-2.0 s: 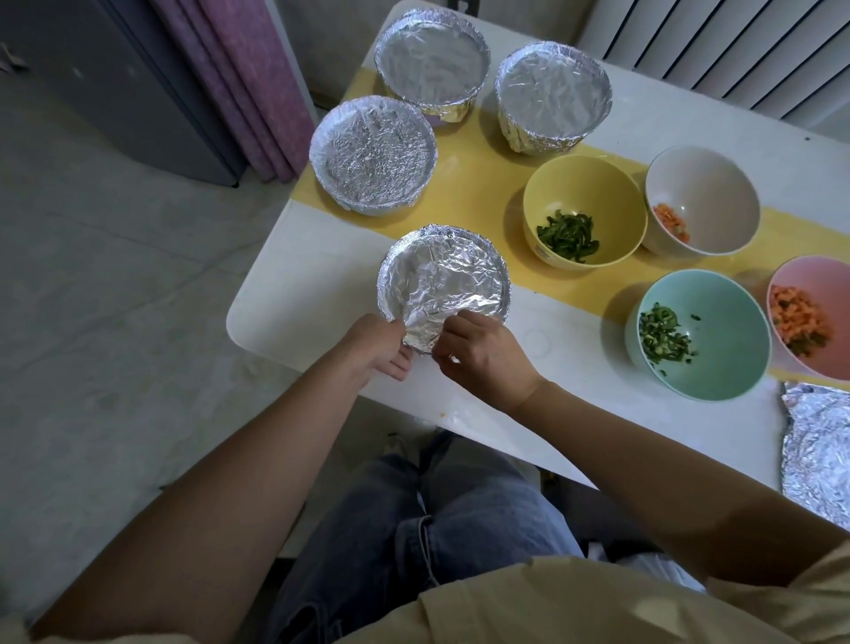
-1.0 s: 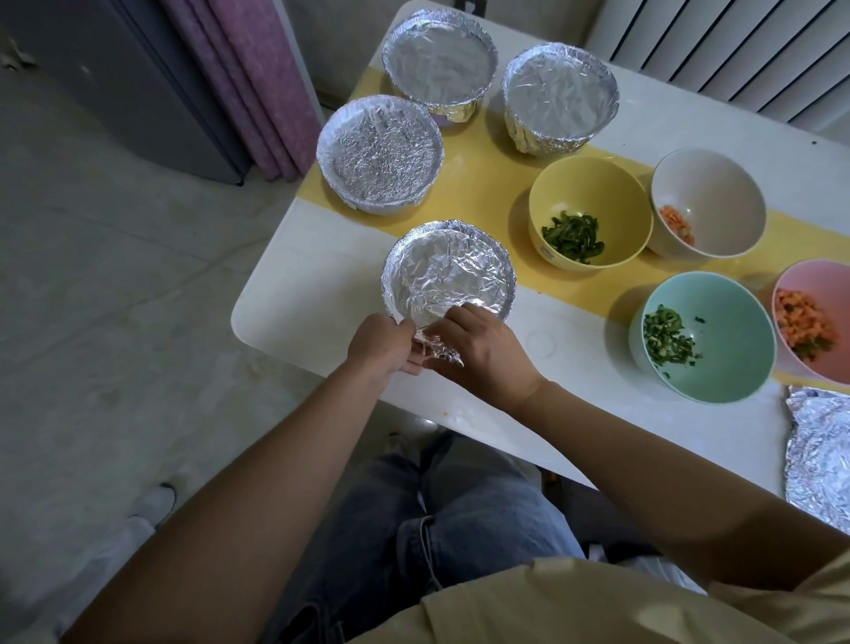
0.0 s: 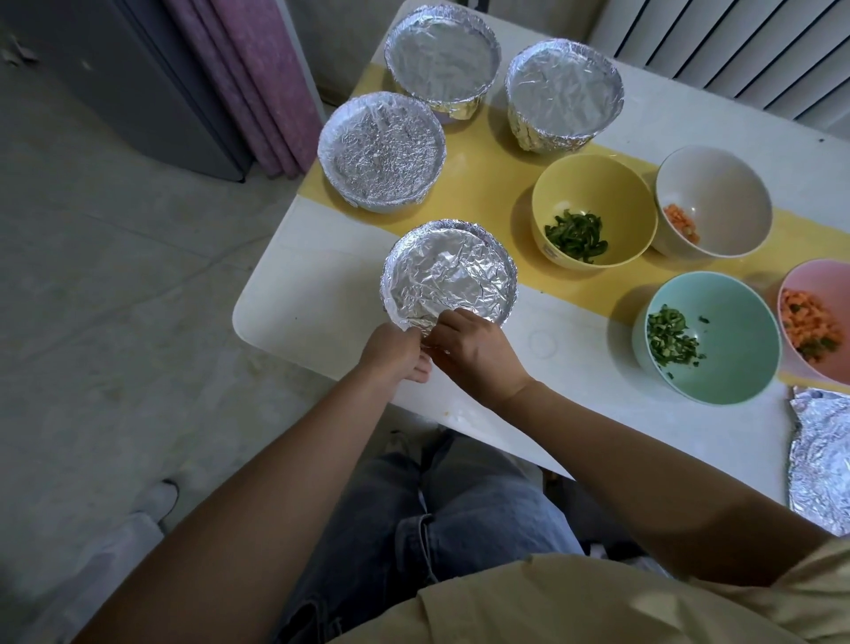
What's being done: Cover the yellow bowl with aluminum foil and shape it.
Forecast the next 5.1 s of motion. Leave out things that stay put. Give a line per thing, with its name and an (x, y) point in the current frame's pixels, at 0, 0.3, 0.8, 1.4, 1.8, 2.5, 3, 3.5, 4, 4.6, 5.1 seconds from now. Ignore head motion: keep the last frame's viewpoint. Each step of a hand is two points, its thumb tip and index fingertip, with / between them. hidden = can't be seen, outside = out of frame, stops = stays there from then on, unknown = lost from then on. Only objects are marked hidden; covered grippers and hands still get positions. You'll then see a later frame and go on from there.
left hand: (415, 333)/(426, 354) (406, 325)/(419, 349) (423, 332)/(422, 352) (412, 333)/(430, 355) (394, 313)/(403, 343) (400, 330)/(413, 345) (405, 329)/(402, 352) (400, 320)/(401, 343) (413, 318)/(405, 343) (393, 321)/(394, 344) (402, 334)/(410, 338)
right hand: (430, 337)/(439, 347) (426, 347)/(438, 339) (441, 337)/(447, 349) (429, 339)/(441, 347) (446, 341)/(456, 352) (429, 341)/(435, 349) (430, 349)/(435, 353) (430, 347)/(429, 351) (449, 352)/(451, 357) (433, 348)/(439, 357) (419, 357)/(428, 352)

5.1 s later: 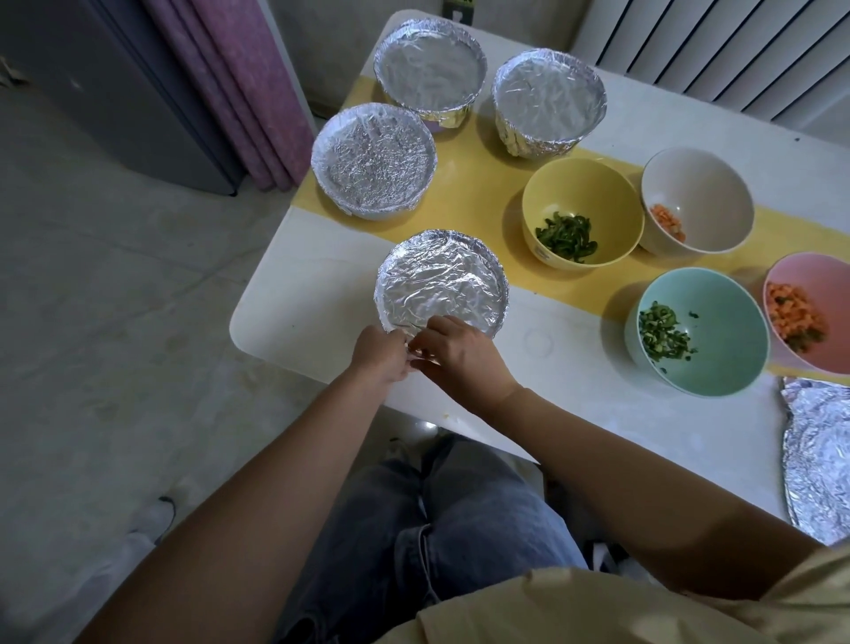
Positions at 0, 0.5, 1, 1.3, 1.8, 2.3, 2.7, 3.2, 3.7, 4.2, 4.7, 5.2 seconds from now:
foil-covered bowl: (441, 288) (445, 290) (444, 287) (422, 300) (424, 307) (426, 308) (429, 309) (429, 309) (412, 291) stops
left hand: (399, 338)/(407, 342) (400, 340)/(415, 341) (404, 340)/(414, 346) (380, 328)/(381, 339) (359, 306)/(366, 283) (370, 277)/(386, 282) (371, 273)/(384, 284) (369, 279)/(379, 278) (338, 315)/(343, 324) (341, 293)/(344, 268) (344, 282)/(347, 268) (348, 279)/(361, 276)
right hand: (417, 360)/(426, 354) (438, 354)/(442, 364) (417, 343)/(431, 354) (474, 285)/(474, 279) (481, 278)/(466, 270) (470, 266)/(456, 262) (446, 247)/(435, 238) (441, 241)/(422, 244) (468, 273)/(463, 266) (471, 280)/(455, 264) (467, 266)/(456, 263) (458, 265)/(447, 273)

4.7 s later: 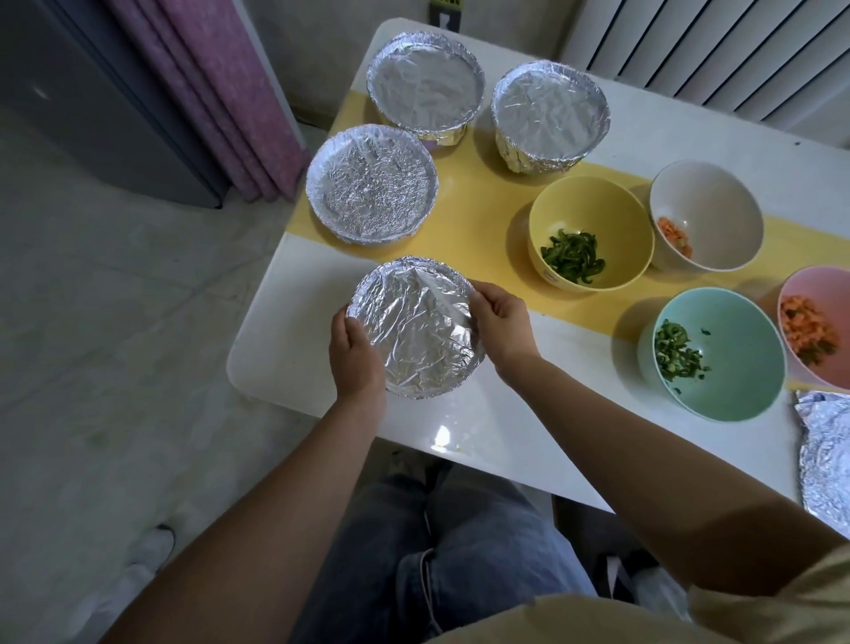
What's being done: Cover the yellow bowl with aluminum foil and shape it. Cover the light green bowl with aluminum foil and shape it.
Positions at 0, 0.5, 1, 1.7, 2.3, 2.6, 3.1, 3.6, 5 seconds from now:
foil-covered bowl: (416, 327) (417, 330) (455, 310) (462, 290) (487, 256) (481, 264) (485, 262) (484, 229) (490, 222)
yellow bowl of sliced greens: (591, 234) (591, 234) (591, 234) (586, 234) (654, 214) (617, 202) (623, 192) (651, 182) (546, 378)
left hand: (348, 318)/(349, 300) (351, 314)/(364, 309) (394, 280)/(412, 282) (403, 271)/(417, 278) (432, 252)/(443, 253) (427, 258)/(426, 257) (432, 251)/(428, 252) (437, 227)/(433, 227) (490, 369)/(490, 368)
right hand: (475, 295)/(462, 290) (465, 294)/(454, 303) (505, 272)/(491, 272) (579, 291)/(550, 285) (633, 281)/(597, 265) (601, 265)/(567, 253) (599, 256)/(574, 241) (636, 249)/(626, 233) (587, 424)/(554, 414)

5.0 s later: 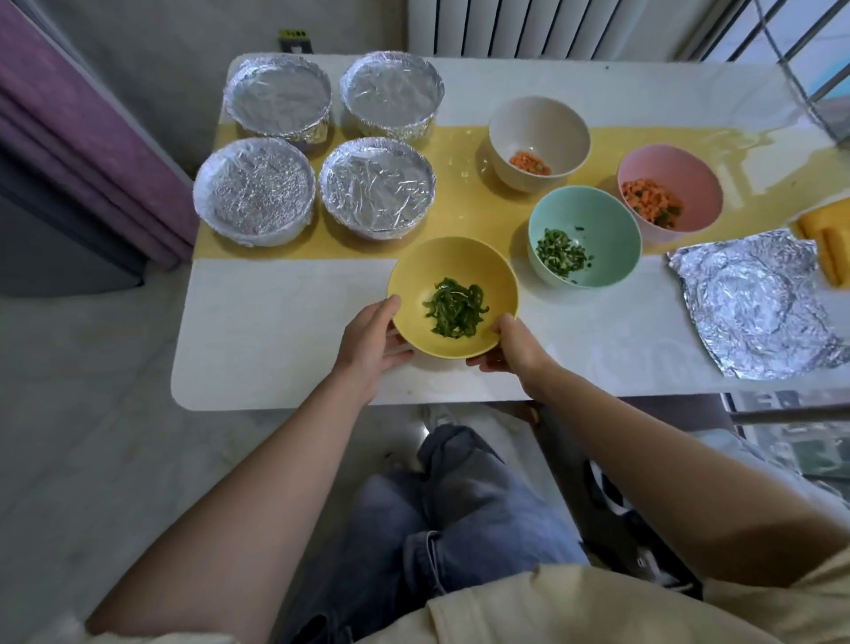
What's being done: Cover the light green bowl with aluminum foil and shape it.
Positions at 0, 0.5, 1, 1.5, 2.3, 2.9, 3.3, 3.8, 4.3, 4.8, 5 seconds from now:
light green bowl of chopped herbs: (584, 238) (584, 238) (582, 237) (578, 267) (599, 262) stops
crinkled aluminum foil sheet: (754, 300) (754, 300) (754, 300) (754, 300) (705, 316) (688, 325) (684, 328) (730, 300) (635, 248) (465, 295) (455, 306)
left hand: (398, 301)/(404, 305) (407, 326)/(407, 318) (539, 268)/(549, 258) (554, 261)/(526, 252) (705, 315)/(708, 303) (691, 310)/(689, 304) (689, 309)/(687, 304) (758, 241)/(705, 214) (624, 224)/(625, 243) (424, 284)/(410, 323) (404, 294)/(390, 316)
right hand: (500, 325)/(476, 331) (497, 322)/(485, 336) (618, 268)/(602, 284) (641, 283)/(624, 266) (728, 332)/(716, 314) (766, 286)/(775, 264) (757, 276)/(751, 268) (847, 244)/(845, 257) (751, 206)/(724, 222) (525, 262)/(539, 271) (510, 268)/(519, 276)

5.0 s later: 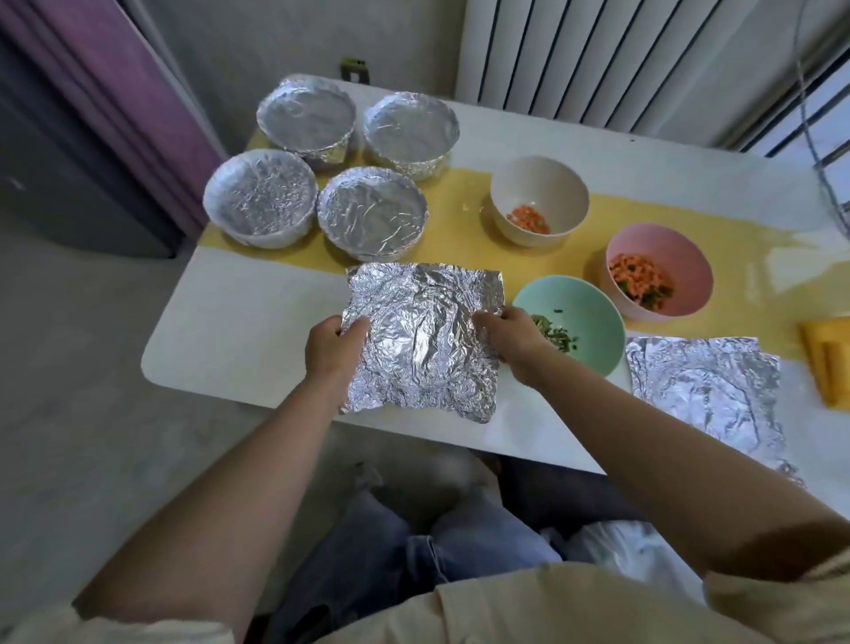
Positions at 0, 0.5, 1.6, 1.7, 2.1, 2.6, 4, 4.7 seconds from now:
crinkled aluminum foil sheet: (422, 340) (375, 344) (382, 356) (381, 357) (381, 357) (378, 354) (384, 348) (376, 361)
left hand: (365, 318)/(343, 337) (318, 331)/(294, 348) (296, 338)/(312, 353) (298, 339)/(320, 353) (302, 339)/(319, 366) (295, 338)/(306, 361) (352, 321)/(333, 291) (301, 344)/(298, 363)
right hand: (475, 315)/(481, 325) (427, 308)/(434, 324) (442, 298)/(435, 312) (440, 300)/(438, 312) (436, 301)/(440, 312) (432, 293)/(433, 319) (411, 312)/(420, 288) (357, 303)/(350, 284)

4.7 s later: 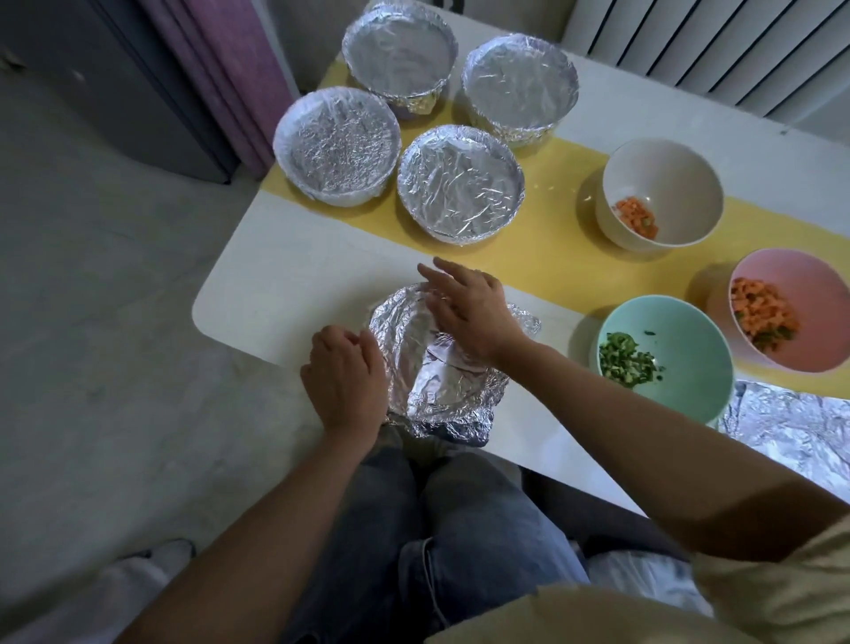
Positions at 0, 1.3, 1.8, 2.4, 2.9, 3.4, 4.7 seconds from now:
crinkled aluminum foil sheet: (438, 361) (434, 354) (437, 358) (436, 355) (440, 356) (434, 338) (431, 338)
left hand: (361, 330)/(353, 345) (373, 316)/(383, 306) (401, 289)/(410, 281) (390, 290)/(398, 286) (431, 277)/(436, 274) (387, 279)/(385, 282) (382, 277)/(392, 261)
right hand: (429, 294)/(421, 267) (494, 326)/(483, 314) (472, 294)/(462, 288) (452, 285)/(448, 280) (466, 289)/(456, 278) (466, 283)/(472, 263) (439, 273)/(438, 276)

